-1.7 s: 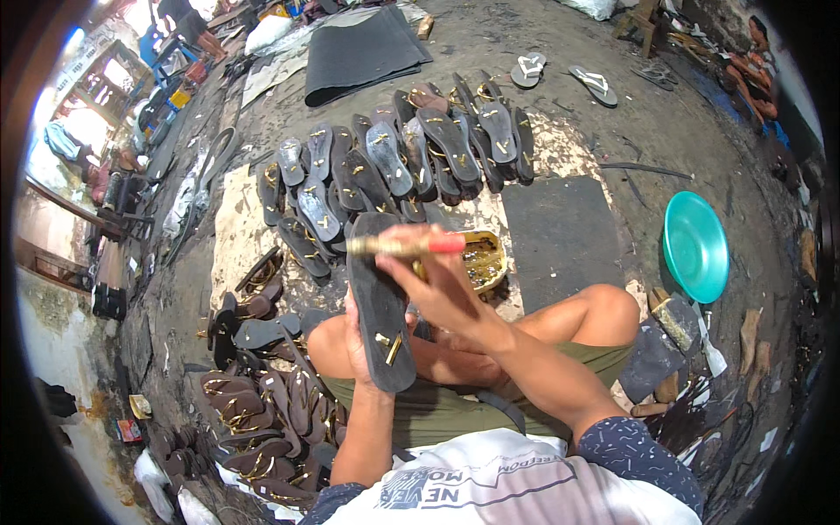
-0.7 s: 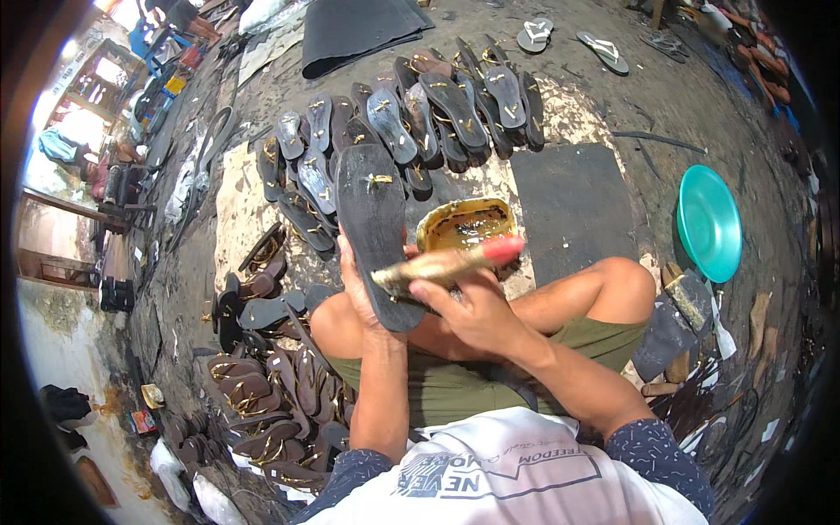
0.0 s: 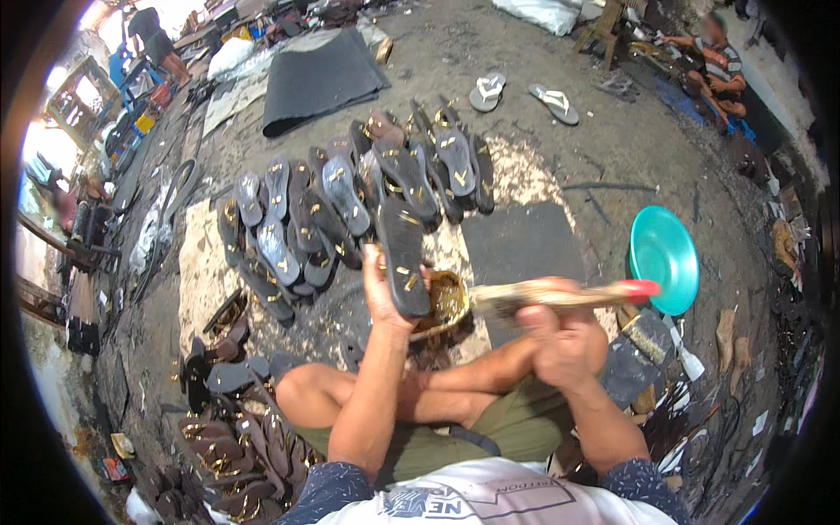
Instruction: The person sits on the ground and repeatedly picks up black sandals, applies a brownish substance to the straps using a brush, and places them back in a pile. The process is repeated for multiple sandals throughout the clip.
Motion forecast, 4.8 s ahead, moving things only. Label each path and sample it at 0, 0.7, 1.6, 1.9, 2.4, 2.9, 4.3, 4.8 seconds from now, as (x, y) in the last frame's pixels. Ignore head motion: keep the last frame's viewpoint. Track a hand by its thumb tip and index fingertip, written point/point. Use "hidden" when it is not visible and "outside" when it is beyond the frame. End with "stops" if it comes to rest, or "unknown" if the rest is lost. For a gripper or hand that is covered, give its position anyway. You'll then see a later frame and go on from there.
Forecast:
red-tipped glue brush: (564, 297) (580, 257) (454, 283) (431, 280) (541, 222) (424, 221) (615, 304) (599, 267)
dark sandal with gold straps: (404, 257) hidden (400, 111) stops
dark sandal with gold straps: hidden hidden (173, 357) (270, 408) (301, 365) (388, 358) (416, 265) hidden
left hand: (369, 243)/(398, 237) (342, 170)/(360, 177) (160, 369)/(150, 360) (250, 424)/(247, 405) (281, 372)/(302, 353) (331, 357)/(365, 330) (383, 249)/(412, 242) (386, 229)/(396, 235)
right hand: (521, 320)/(525, 298) (570, 259)/(570, 244) (443, 296)/(442, 286) (423, 294)/(423, 280) (509, 219)/(508, 211) (405, 256)/(401, 249) (573, 326)/(582, 292) (584, 272)/(583, 253)

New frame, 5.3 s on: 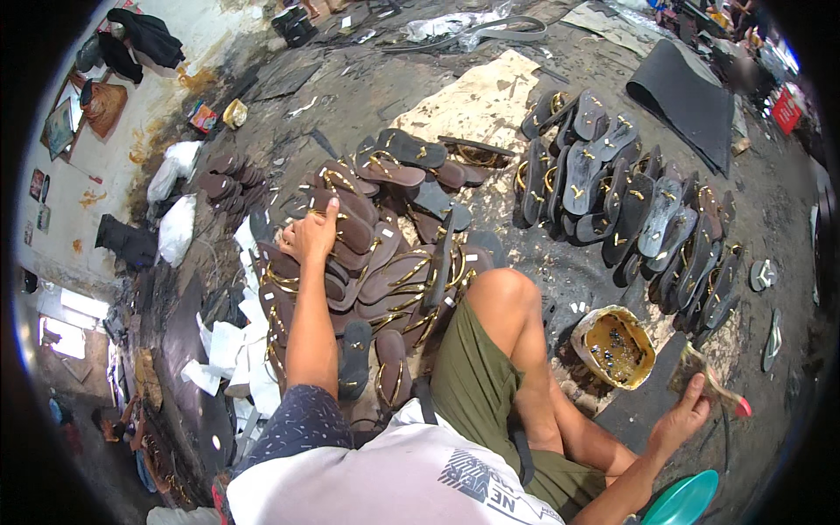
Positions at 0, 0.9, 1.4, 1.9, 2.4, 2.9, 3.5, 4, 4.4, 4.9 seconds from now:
red-tipped glue brush: (709, 383) (667, 390) (627, 371) (726, 340) (616, 402) (662, 436) (693, 439) (704, 413) (620, 347) (675, 397)
dark sandal with gold straps: (341, 220) (502, 269) (592, 325) (600, 348) (633, 295) (627, 300) (691, 227) stops
dark sandal with gold straps: hidden hidden hidden hidden hidden hidden hidden hidden (398, 178) (486, 279)
left hand: (335, 202)/(321, 217) (475, 270)/(486, 244) (571, 296)/(592, 297) (567, 306)/(602, 318) (619, 261)/(645, 278) (621, 266)/(638, 289) (620, 227)/(620, 255) (436, 142)/(396, 125) (366, 190)/(368, 181) (466, 315)/(472, 273)
right hand: (700, 379)/(701, 369) (668, 390)/(677, 382) (618, 358)/(634, 342) (699, 332)/(705, 314) (590, 394)/(612, 379) (639, 427)/(655, 414) (688, 427)/(686, 423) (691, 398)/(694, 390) (612, 354)/(619, 346) (672, 402)/(677, 396)

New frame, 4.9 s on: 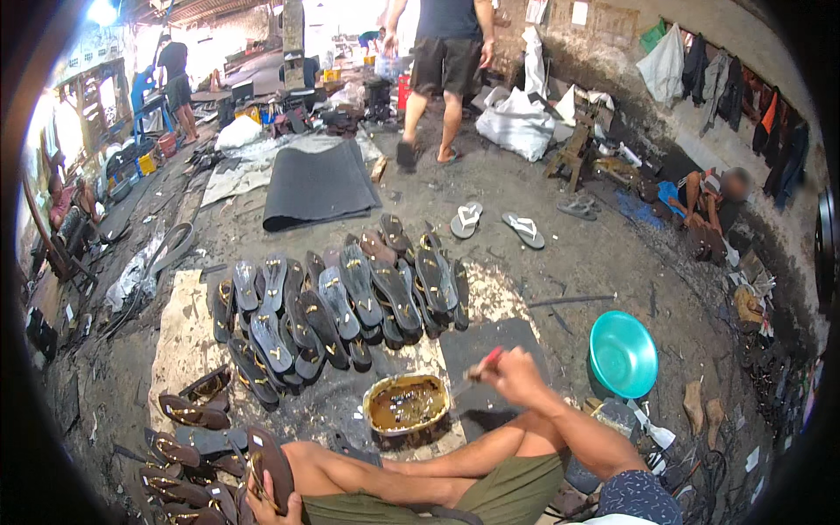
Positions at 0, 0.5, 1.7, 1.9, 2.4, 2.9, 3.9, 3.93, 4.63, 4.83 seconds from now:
red-tipped glue brush: (479, 370) (375, 383) (399, 436) (377, 349) (548, 379) (535, 375) (425, 391) (419, 393) (526, 324) (499, 337)
dark sandal with gold straps: (269, 470) (353, 428) (349, 398) (381, 424) (343, 370) (297, 269) stops
dark sandal with gold straps: hidden hidden hidden hidden hidden hidden (208, 381) (220, 398) (276, 464) (272, 446)
left hand: (294, 498)/(266, 473) (314, 429)/(340, 409) (317, 396)/(329, 373) (344, 399)/(362, 378) (315, 364)/(336, 356) (263, 286)/(273, 291) (195, 378)/(184, 358) (205, 395)/(196, 369) (303, 497)/(266, 467) (258, 454)/(248, 429)
right hand: (481, 375)/(481, 367) (360, 414)/(358, 394) (380, 451)/(373, 434) (367, 383)/(366, 363) (529, 387)/(529, 370) (516, 378)/(520, 370) (426, 398)/(426, 389) (418, 404)/(418, 395) (513, 326)/(512, 317) (492, 332)/(489, 322)

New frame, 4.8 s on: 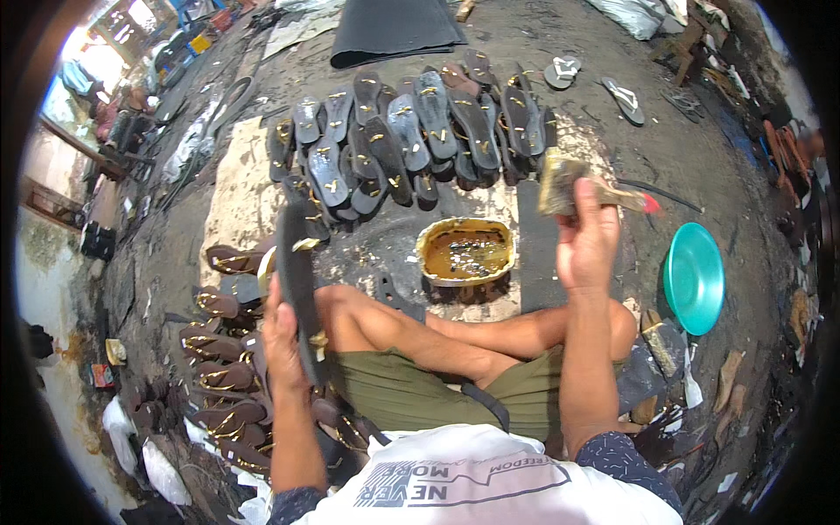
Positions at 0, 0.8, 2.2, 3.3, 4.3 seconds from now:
red-tipped glue brush: (595, 193) (489, 196) (635, 274) (474, 238) (447, 253)
dark sandal with gold straps: (299, 291) (388, 286) (375, 93) stops
dark sandal with gold straps: hidden hidden hidden (202, 319) (407, 280)
left hand: (281, 303)/(281, 273) (344, 293)/(381, 266) (351, 96)/(367, 97) (194, 315)/(187, 304) (367, 284)/(384, 254)
right hand: (588, 183)/(585, 171) (459, 211)/(458, 194) (613, 271)/(619, 256) (471, 252)/(476, 240) (417, 282)/(416, 262)

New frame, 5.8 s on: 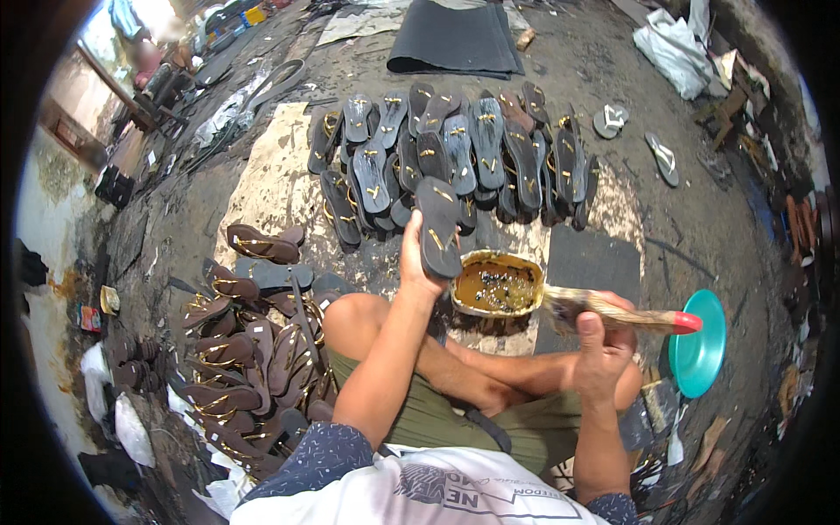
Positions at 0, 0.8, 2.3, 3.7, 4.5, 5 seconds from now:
red-tipped glue brush: (619, 315) (645, 279) (626, 255) (474, 336) (620, 290) (623, 291)
dark sandal with gold straps: (438, 227) (413, 151) stops
dark sandal with gold straps: hidden hidden (278, 355) (423, 242) (323, 170) (337, 168)
left hand: (412, 210)/(440, 207) (212, 288)/(206, 290) (272, 359)/(274, 330) (382, 242)/(423, 223) (306, 167)/(330, 162) (336, 253)/(315, 266)
right hand: (572, 321)/(591, 295) (636, 273)/(630, 282) (618, 258)/(621, 244) (438, 357)/(435, 335) (591, 293)/(596, 274) (597, 290)/(600, 281)

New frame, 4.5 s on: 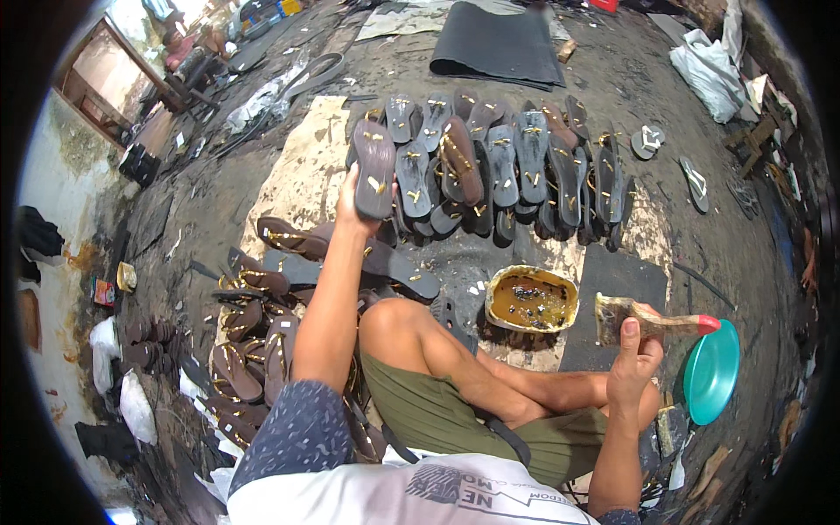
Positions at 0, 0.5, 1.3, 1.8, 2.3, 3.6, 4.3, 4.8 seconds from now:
red-tipped glue brush: (654, 322) (654, 321) (566, 283) (593, 288) (684, 290) (518, 353) (660, 334) (656, 331)
dark sandal with gold straps: (398, 270) (400, 266) (422, 359) (420, 376) (400, 337) (476, 260) (393, 219) (446, 157)
left hand: (354, 165)/(380, 162) (374, 253)/(350, 263) (426, 375)/(410, 334) (409, 429)/(385, 382) (391, 356)/(376, 313) (435, 244)/(461, 225) (374, 204)/(394, 196) (417, 182)/(421, 185)
right hand: (628, 322)/(633, 303) (631, 318)/(633, 309) (555, 293)/(555, 282) (581, 300)/(583, 286) (677, 282)/(674, 272) (484, 365)/(485, 343) (632, 334)/(638, 317) (639, 327)/(645, 317)

